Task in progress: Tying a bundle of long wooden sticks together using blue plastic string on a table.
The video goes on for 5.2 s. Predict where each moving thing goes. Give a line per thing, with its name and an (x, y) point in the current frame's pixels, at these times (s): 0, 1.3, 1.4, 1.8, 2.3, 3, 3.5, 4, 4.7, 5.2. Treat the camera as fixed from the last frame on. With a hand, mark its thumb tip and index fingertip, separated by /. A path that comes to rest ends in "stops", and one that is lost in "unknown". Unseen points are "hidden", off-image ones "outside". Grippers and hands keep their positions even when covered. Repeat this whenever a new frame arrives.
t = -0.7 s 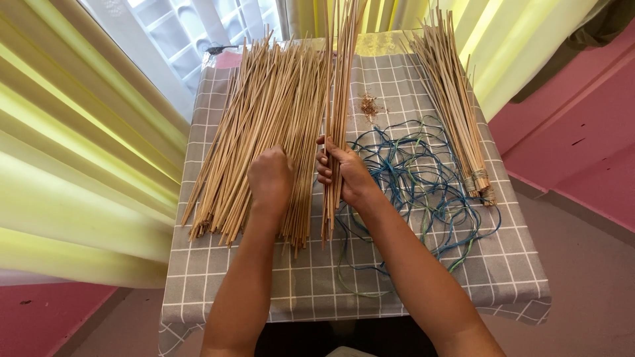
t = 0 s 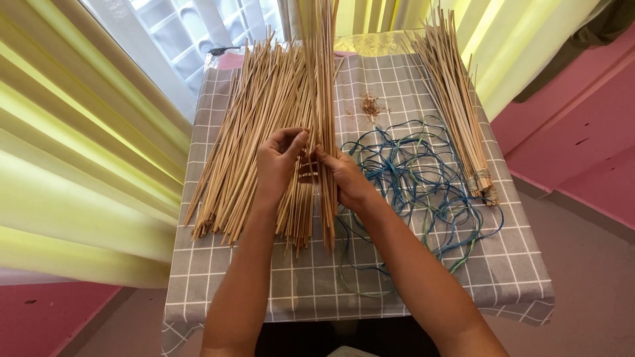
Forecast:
bundle of long wooden sticks: (326, 114) (335, 115) (332, 112) (329, 111) (338, 115) (308, 105) (274, 78) (315, 27) (338, 40) (344, 56)
left hand: (308, 136)/(305, 133) (288, 135)/(285, 133) (292, 129)/(291, 127) (293, 153)/(283, 156) (273, 129)/(269, 135) (325, 94)/(336, 100) (308, 63)/(310, 90) outside/(327, 31) (361, 39)/(354, 68) (377, 70)/(367, 111)
right hand: (314, 142)/(309, 147) (322, 139)/(317, 147) (319, 139)/(314, 150) (318, 142)/(313, 147) (324, 139)/(319, 146) (312, 156)/(310, 160) (354, 123)/(338, 138) (398, 118)/(380, 135) (397, 115)/(375, 129) (327, 139)/(336, 135)

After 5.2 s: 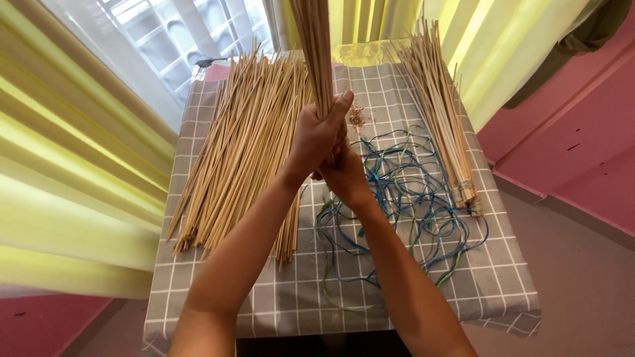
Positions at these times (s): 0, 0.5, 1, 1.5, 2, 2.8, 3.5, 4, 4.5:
bundle of long wooden sticks: (319, 74) (278, 95) (314, 112) (312, 109) (305, 110) (313, 114) (322, 114) (306, 116) (317, 116)
left hand: (350, 89)/(342, 130) (302, 129)/(311, 141) (256, 168)/(241, 166) (243, 161)/(237, 165) (219, 119)/(214, 120) (245, 167)/(239, 168) (260, 136)/(262, 134) (256, 144)/(253, 143) (246, 170)/(238, 169)
right hand: (308, 155)/(318, 151) (290, 176)/(302, 192) (296, 165)/(313, 184) (297, 164)/(309, 186) (294, 162)/(291, 184) (296, 161)/(292, 179) (298, 158)/(287, 171) (289, 166)/(287, 179) (293, 161)/(288, 177)

